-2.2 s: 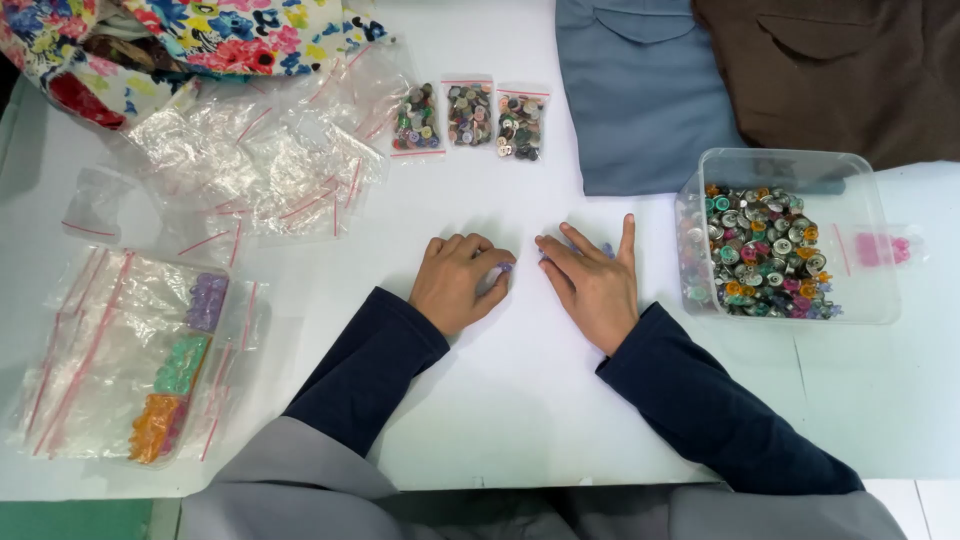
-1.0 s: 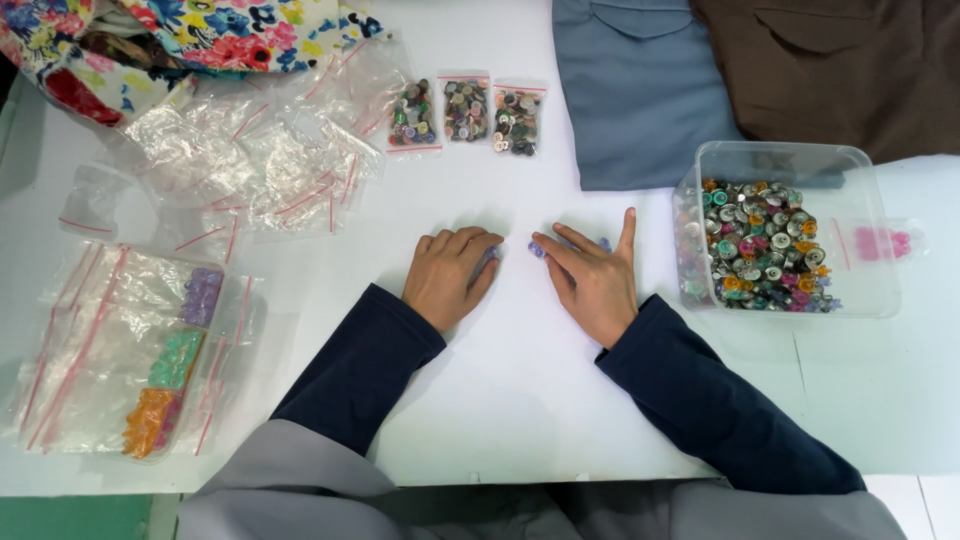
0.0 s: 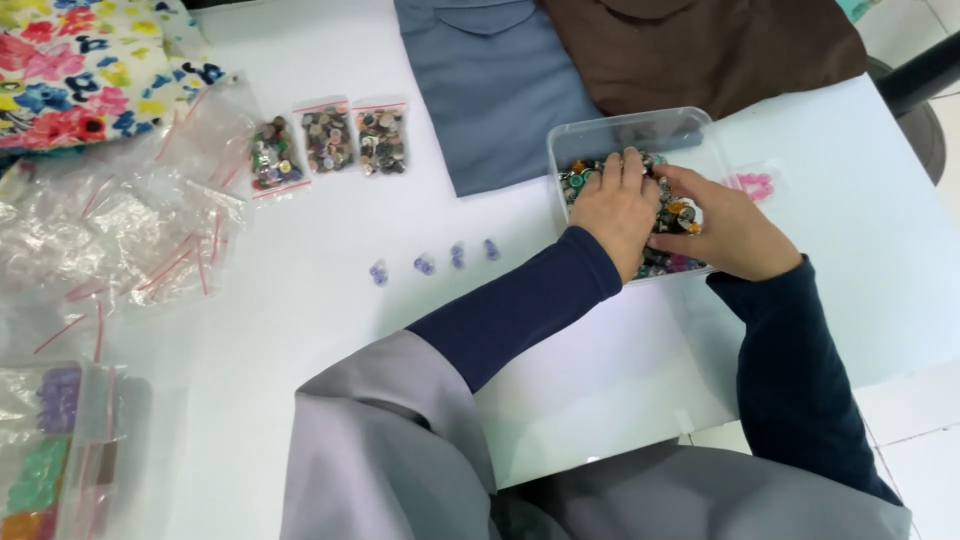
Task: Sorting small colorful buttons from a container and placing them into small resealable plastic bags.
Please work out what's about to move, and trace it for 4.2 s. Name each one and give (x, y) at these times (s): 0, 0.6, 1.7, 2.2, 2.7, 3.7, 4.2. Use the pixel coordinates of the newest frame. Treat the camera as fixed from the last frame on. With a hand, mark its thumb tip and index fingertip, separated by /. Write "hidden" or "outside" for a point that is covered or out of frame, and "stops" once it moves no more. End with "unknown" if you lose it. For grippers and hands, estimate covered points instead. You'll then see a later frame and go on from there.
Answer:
left hand: (637, 248)/(646, 179) (613, 237)/(620, 200) (623, 225)/(618, 202) (644, 186)/(644, 135) (613, 219)/(614, 222) (609, 205)/(606, 224) (630, 182)/(638, 184)
right hand: (649, 243)/(652, 170) (647, 255)/(646, 210) (655, 240)/(650, 184) (667, 197)/(650, 161) (663, 215)/(655, 214) (668, 246)/(661, 225) (685, 217)/(664, 198)

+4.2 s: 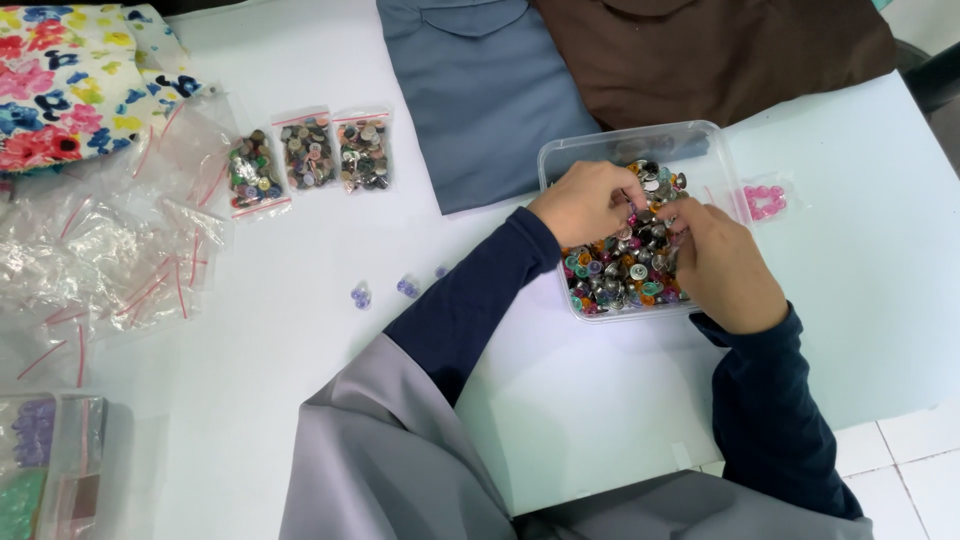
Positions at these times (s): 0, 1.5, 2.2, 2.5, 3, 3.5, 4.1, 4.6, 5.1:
small clear zip bag with red seal: hidden hidden hidden hidden hidden hidden (172, 286) (159, 314) (292, 345)
pair of purple buttons: hidden (570, 209) (296, 333) (296, 322) (283, 325) hidden hidden (201, 338) hidden
left hand: (628, 203)/(637, 205) (566, 222)/(569, 203) (313, 337)/(301, 328) (308, 319)/(296, 314) (305, 331)/(293, 314) (186, 289)/(160, 272) (189, 275)/(175, 272) (202, 303)/(150, 268) (257, 293)/(301, 299)
right hand: (688, 240)/(666, 219) (581, 298)/(581, 286) (334, 333)/(312, 317) (320, 317)/(294, 298) (316, 317)/(292, 301) (226, 294)/(200, 264) (208, 269)/(204, 261) (197, 272)/(174, 272) (312, 310)/(307, 294)

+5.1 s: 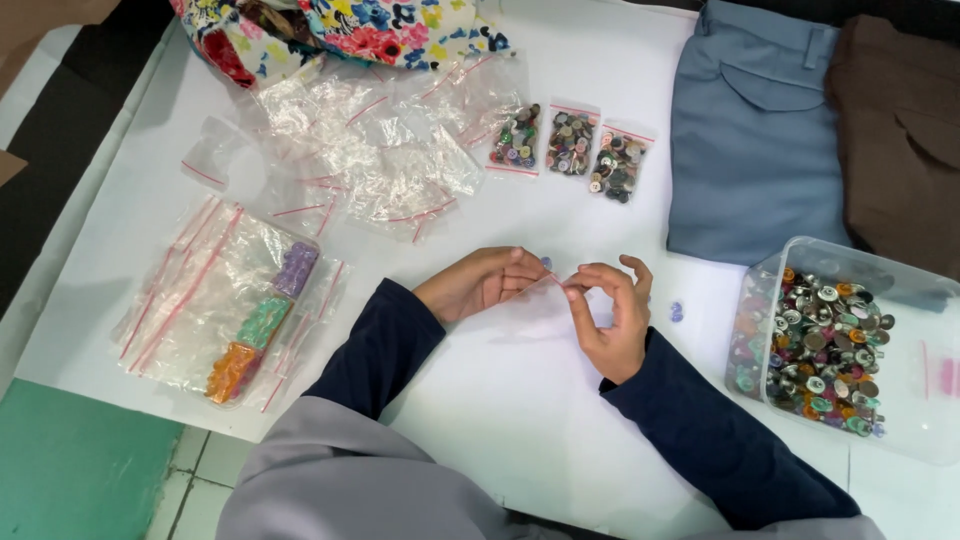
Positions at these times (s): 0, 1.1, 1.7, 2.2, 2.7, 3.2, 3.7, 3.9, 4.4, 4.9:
small clear zip bag with red seal: (531, 305) (518, 303) (527, 282) (534, 282) (524, 284) (518, 282) (509, 295) (513, 293) (501, 297) (499, 291)
pair of purple buttons: hidden hidden hidden hidden (613, 388) (598, 354) (559, 271) (546, 267) stops
left hand: (522, 249)/(543, 268) (527, 265)/(540, 276) (515, 247)/(530, 252) (515, 245)/(532, 255) (509, 241)/(528, 254) (501, 238)/(519, 246) (492, 236)/(510, 245) (511, 251)/(519, 259) (508, 264)/(547, 272) (517, 259)/(548, 268)
right hand: (567, 286)/(579, 273) (549, 285)/(553, 277) (653, 258)/(643, 248) (582, 256)/(578, 269) (601, 317)/(622, 325) (592, 361)/(586, 349) (557, 282)/(562, 262) (566, 284)/(570, 259) (544, 281)/(540, 278) (543, 287)/(536, 272)

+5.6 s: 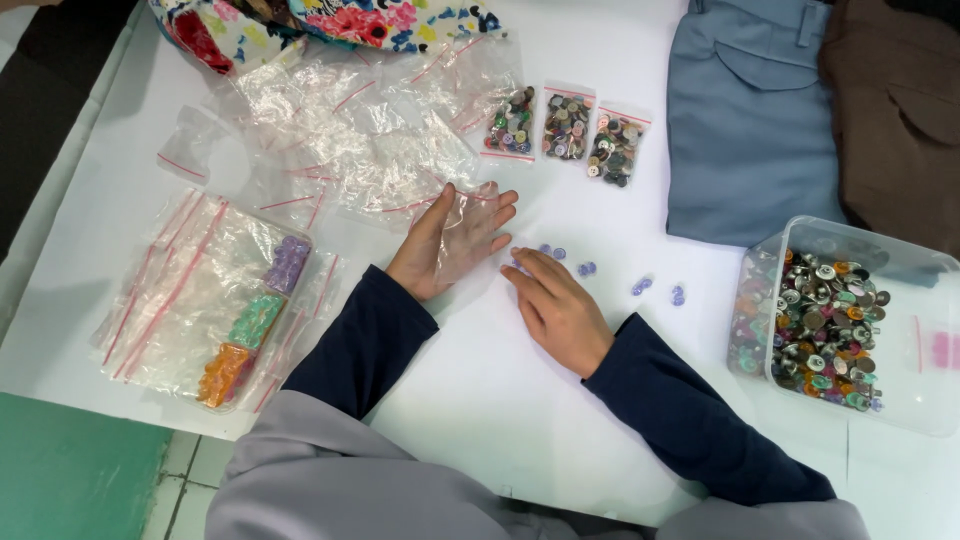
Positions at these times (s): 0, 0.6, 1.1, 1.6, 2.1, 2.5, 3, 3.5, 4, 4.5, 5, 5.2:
small clear zip bag with red seal: (470, 235) (491, 275) (499, 293) (487, 250) (509, 269) (552, 299) (540, 267) (530, 256) (544, 290) (540, 267) (546, 274) (547, 276)
pair of purple buttons: (518, 267) (567, 259) (540, 272) (486, 282) (501, 305) (540, 330) (534, 302) (529, 291) hidden hidden hidden hidden
pair of purple buttons: (552, 252) (552, 252) (565, 245) (579, 238) (592, 231) (602, 275) (542, 301) (537, 290) hidden hidden hidden hidden
pair of purple buttons: (586, 268) (586, 268) (586, 268) (586, 268) (586, 268) (586, 268) (586, 268) (585, 263) (569, 264) (539, 287) hidden hidden
pair of purple buttons: (642, 285) (642, 285) (642, 285) (642, 285) hidden hidden hidden hidden hidden (633, 286) (628, 254) (632, 284)
left hand: (448, 183)/(496, 184) (498, 231)/(543, 252) (521, 258)/(543, 277) (469, 194)/(517, 195) (497, 219)/(546, 223) (558, 264)/(592, 270) (526, 221)/(574, 223) (514, 208)/(557, 204) (554, 256)/(588, 253) (531, 219)/(571, 218) (545, 235)/(585, 233) (542, 236)/(582, 233)
right hand: (521, 283)/(505, 265) (571, 273)/(579, 251) (553, 276)/(541, 261) (549, 269)/(528, 240) (583, 240)/(578, 218) (594, 279)/(580, 271) (600, 239)/(592, 218) (587, 269)/(580, 259) (581, 269)/(571, 254) (646, 297)/(641, 278) (628, 260)/(626, 253) (631, 291)/(629, 279)

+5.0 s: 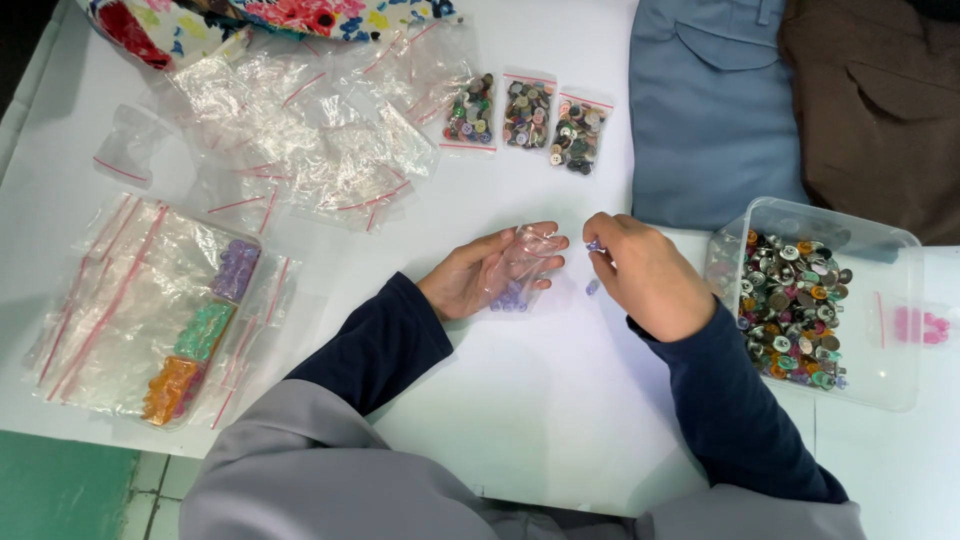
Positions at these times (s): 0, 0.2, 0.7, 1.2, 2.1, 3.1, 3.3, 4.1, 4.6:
small clear zip bag with red seal: (516, 270) (517, 272) (516, 271) (530, 297) (518, 268) (511, 259) (507, 259) (562, 225) (550, 223)
pair of purple buttons: (595, 247) (602, 277) (555, 325) (565, 267) (514, 294) hidden hidden hidden hidden
pair of purple buttons: (646, 283) (646, 283) (646, 283) hidden hidden (513, 269) hidden hidden hidden
left hand: (512, 230)/(554, 227) (509, 232)/(552, 226) (507, 231)/(551, 225) (532, 266)/(564, 259) (506, 223)/(550, 221) (483, 212)/(530, 210) (471, 220)/(539, 206) (533, 261)/(531, 252) (525, 259)/(521, 248)
right hand: (599, 252)/(597, 246) (604, 283)/(602, 272) (562, 331)/(554, 322) (565, 274)/(555, 258) (642, 294)/(638, 287) (539, 248)/(566, 217) (509, 280)/(519, 257) (551, 248)/(559, 234) (541, 255)/(549, 234)

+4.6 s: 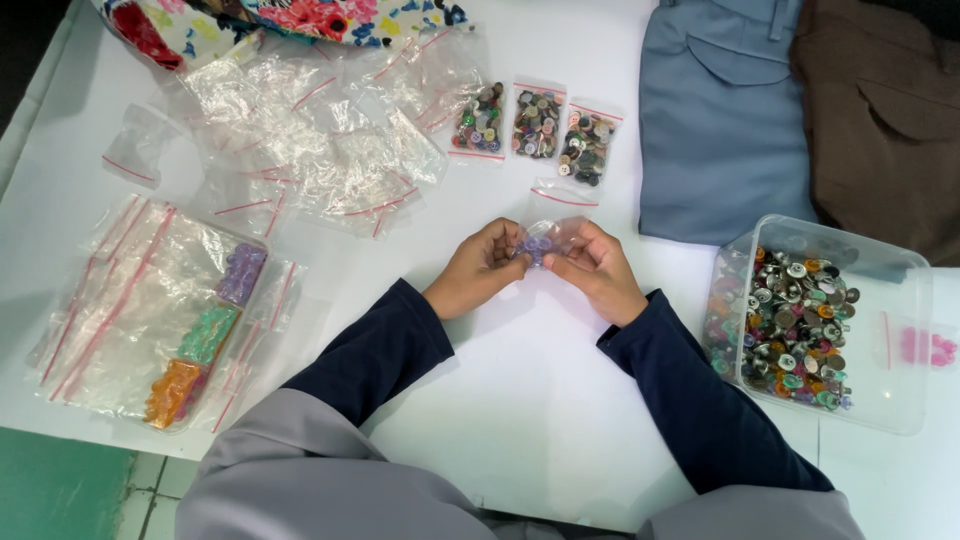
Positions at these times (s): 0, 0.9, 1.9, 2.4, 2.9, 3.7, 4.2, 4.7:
left hand: (527, 261)/(523, 250) (539, 268)/(539, 253) (535, 261)/(532, 253) (535, 266)/(530, 259) (536, 258)/(539, 258) (528, 248)/(528, 247) (533, 255)/(538, 245) (546, 273)/(549, 251)
right hand: (543, 258)/(552, 237) (546, 255)/(549, 234) (563, 250)/(556, 248) stops

